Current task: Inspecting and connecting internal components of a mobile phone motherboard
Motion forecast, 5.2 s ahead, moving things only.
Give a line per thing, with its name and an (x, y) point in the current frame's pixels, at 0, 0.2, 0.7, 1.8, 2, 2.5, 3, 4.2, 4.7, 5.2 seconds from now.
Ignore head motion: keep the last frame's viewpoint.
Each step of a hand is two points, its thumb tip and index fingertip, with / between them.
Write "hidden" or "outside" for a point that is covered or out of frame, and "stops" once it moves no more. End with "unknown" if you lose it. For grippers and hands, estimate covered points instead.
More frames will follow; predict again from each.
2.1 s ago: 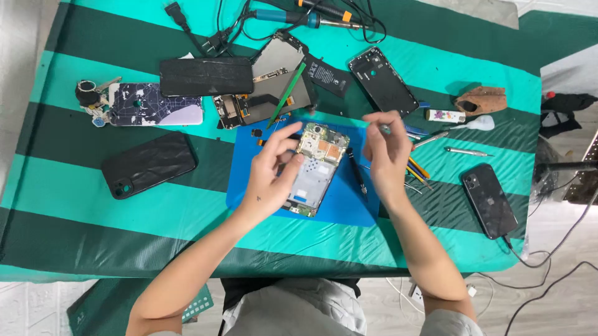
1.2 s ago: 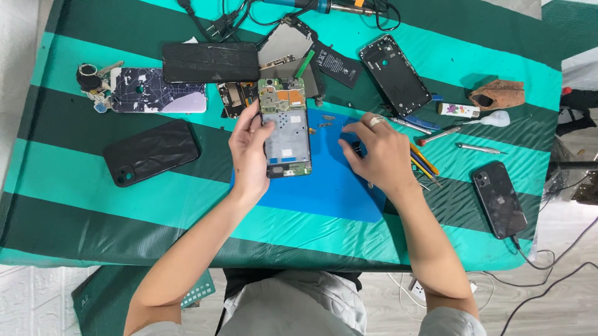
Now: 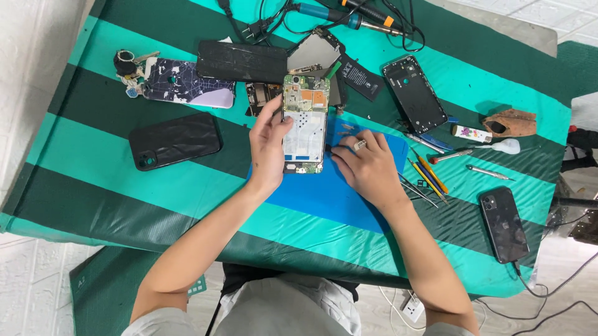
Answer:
opened phone chassis with motherboard: (305, 125) (300, 122) (297, 120) (350, 153) (349, 153) (345, 151) (340, 135) (335, 137) stops
black flex ribbon cable: (330, 149) (328, 147) (361, 159) (360, 173) (355, 171) (354, 160) (342, 151) (332, 152) stops
left hand: (290, 119)/(283, 92) (285, 116)/(276, 90) (284, 115)/(274, 89) (352, 174)/(334, 119) (350, 160)/(331, 108) (343, 158)/(337, 157) (328, 146)/(311, 99) (320, 141)/(307, 96) stops
right hand: (330, 152)/(336, 153) (338, 149)/(337, 152) (348, 157)/(340, 138) (360, 154)/(376, 139) (358, 151)/(374, 147) (345, 155)/(359, 141) (350, 157)/(351, 146) (342, 160)/(342, 149) stops

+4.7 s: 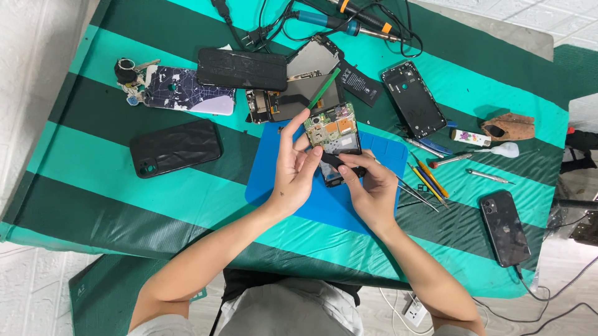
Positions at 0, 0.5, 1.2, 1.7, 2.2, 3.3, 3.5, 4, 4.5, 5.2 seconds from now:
opened phone chassis with motherboard: (336, 143) (336, 143) (333, 145) (331, 149) (332, 148) (299, 125) (255, 101) (226, 90) (220, 89) (270, 113)
black flex ribbon cable: (333, 160) (332, 160) (329, 160) (326, 164) (328, 163) (304, 142) (268, 116) (240, 106) (233, 106) (276, 132)
small round black sensor module: (282, 130) (282, 130) (282, 130) (282, 130) (282, 130) (282, 130) (282, 130) (282, 130) (295, 145) (316, 169)
left hand: (321, 147)/(306, 104) (319, 146)/(306, 105) (315, 147)/(308, 114) (314, 145)/(311, 118) (316, 146)/(310, 115) (277, 123)/(250, 92) (233, 106)/(197, 84) (197, 92)/(152, 73) (195, 89)/(147, 65) (255, 104)/(222, 63)
right hand: (343, 167)/(340, 157) (344, 166)/(341, 158) (339, 168)/(337, 160) (333, 171)/(333, 161) (337, 169)/(333, 163) (343, 164)/(341, 154) (351, 159)/(362, 138) (305, 173)/(296, 170) (281, 149)/(272, 146) (312, 183)/(302, 169)

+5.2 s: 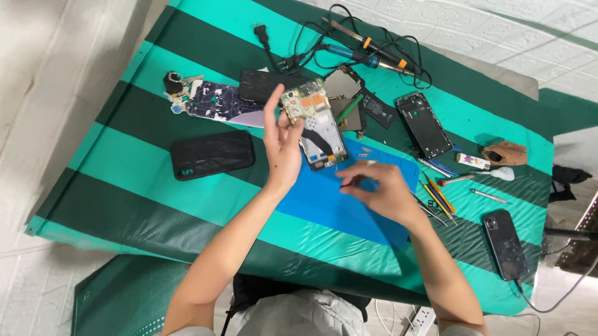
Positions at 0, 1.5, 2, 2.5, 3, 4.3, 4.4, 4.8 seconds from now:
opened phone chassis with motherboard: (314, 125) (369, 183) (371, 181) (366, 184) (366, 182) (370, 183) (370, 182) (358, 185)
black flex ribbon cable: (318, 142) (362, 197) (362, 197) (359, 200) (359, 198) (364, 198) (363, 197) (354, 199)
small round black sensor module: (340, 180) (373, 174) (372, 174) (371, 175) (369, 173) (373, 175) (373, 174) (363, 176)
left hand: (300, 117)/(279, 81) (360, 181)/(368, 145) (361, 180)/(369, 143) (355, 182)/(362, 147) (357, 177)/(367, 147) (363, 182)/(373, 147) (363, 182)/(373, 147) (349, 181)/(356, 150)
right hand: (342, 190)/(335, 177) (373, 179)/(384, 175) (375, 179)/(383, 174) (374, 179)/(381, 173) (369, 179)/(373, 178) (373, 180)/(382, 174) (373, 179)/(382, 174) (378, 174)/(382, 173)

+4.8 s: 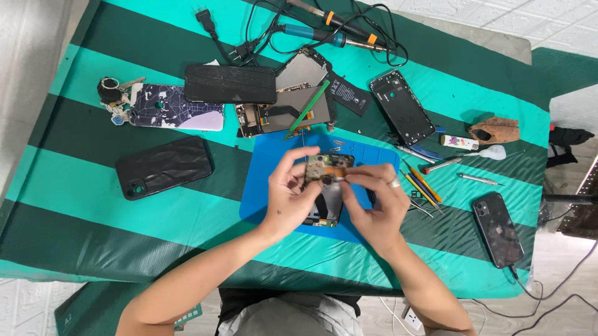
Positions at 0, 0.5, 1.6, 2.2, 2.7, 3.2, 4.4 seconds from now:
opened phone chassis with motherboard: (325, 189) (246, 122) (252, 132) (292, 155) (316, 170) (324, 168) (326, 172)
black flex ribbon cable: (321, 205) (254, 138) (258, 147) (290, 171) (312, 186) (322, 184) (323, 190)
small round black sensor module: (327, 180) (235, 105) (244, 113) (292, 137) (319, 156) (326, 158) (326, 167)
orange flex cable: hidden (298, 134) (314, 162) (339, 171) (345, 170) (334, 168) (329, 175)
thin white antenna wire: (304, 139) (304, 139) (312, 178) (321, 159) hidden hidden hidden
left hand: (316, 184)/(318, 150) (234, 114)/(196, 82) (244, 118)/(215, 80) (288, 143)/(279, 104) (308, 169)/(307, 124) (316, 171)/(314, 125) (320, 170)/(319, 138)
right hand: (342, 178)/(345, 177) (338, 164)/(332, 162) (324, 161)/(323, 162) (345, 165)/(346, 165) (345, 172)/(347, 157) (338, 171)/(342, 158) (331, 179)/(338, 172)

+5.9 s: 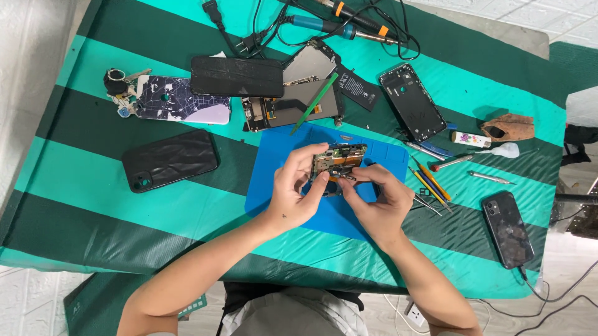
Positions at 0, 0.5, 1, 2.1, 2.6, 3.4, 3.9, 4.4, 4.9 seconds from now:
opened phone chassis with motherboard: (335, 168) (335, 168) (335, 169) (321, 161) (329, 167) (327, 167) (327, 168) (279, 124) (290, 129)
black flex ribbon cable: (331, 187) (330, 186) (331, 187) (320, 179) (325, 186) (324, 187) (325, 190) (294, 142) (300, 148)
small round black sensor module: (335, 168) (336, 170) (336, 170) (320, 154) (332, 163) (328, 162) (329, 161) (268, 110) (282, 115)
orange flex cable: (335, 177) (334, 178) (334, 178) (322, 165) (332, 172) (330, 171) (330, 169) (273, 119) (287, 125)
left hand: (325, 172)/(327, 147) (325, 171)/(328, 148) (328, 169)/(331, 145) (310, 162)/(302, 130) (325, 168)/(323, 132) (330, 168)/(322, 126) (330, 171)/(320, 128) (286, 131)/(230, 89) (294, 142)/(249, 85)
right hand: (339, 179)/(355, 171) (339, 177)/(348, 180) (339, 178)/(347, 180) (346, 172)/(352, 165) (351, 165)/(344, 167) (346, 171)/(340, 170) (342, 165)/(347, 164) (397, 138)/(417, 117) (358, 155)/(352, 149)

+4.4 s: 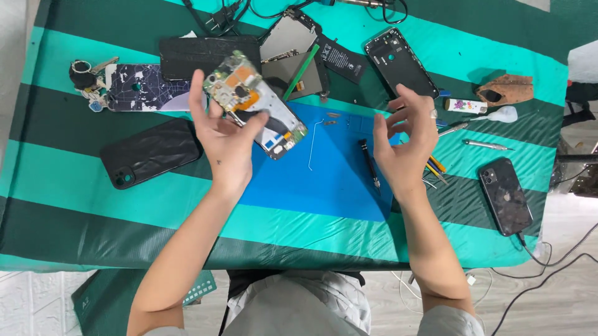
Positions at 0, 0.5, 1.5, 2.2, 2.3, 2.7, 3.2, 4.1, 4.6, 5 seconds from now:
opened phone chassis with motherboard: (255, 105) (267, 110) (293, 127) (292, 127) (293, 129) (293, 132) (293, 133) (302, 143) (317, 163) (314, 165)
black flex ribbon cable: (274, 124) (279, 130) (296, 146) (295, 147) (297, 149) (297, 153) (299, 155) (305, 164) (311, 181) (307, 181)
small round black sensor module: (241, 91) (257, 96) (291, 117) (289, 117) (290, 119) (292, 121) (291, 122) (302, 131) (321, 151) (322, 152)
orange flex cable: (248, 101) (263, 106) (292, 128) (291, 128) (293, 129) (293, 132) (293, 133) (303, 141) (319, 161) (320, 162)
small metal bracket: (333, 115) (333, 115) (333, 115) (333, 115) (333, 115) (331, 115) (331, 120) (342, 130) (349, 136) (339, 137)
left hand: (264, 113)/(196, 72) (274, 124)/(215, 66) (290, 147)/(263, 81) (287, 146)/(263, 81) (288, 147)/(264, 84) (290, 147)/(268, 87) (292, 146)/(268, 87) (300, 152)/(283, 94) (313, 165)/(313, 126) (310, 174)/(322, 128)
right hand: (383, 110)/(401, 86) (345, 132)/(338, 126) (338, 125)/(341, 126) (342, 120)/(336, 119) (341, 119)/(337, 118) (334, 114)/(339, 116) (336, 120)/(340, 118) (356, 133)/(364, 134) (360, 130)/(363, 126) (342, 144)/(347, 138)

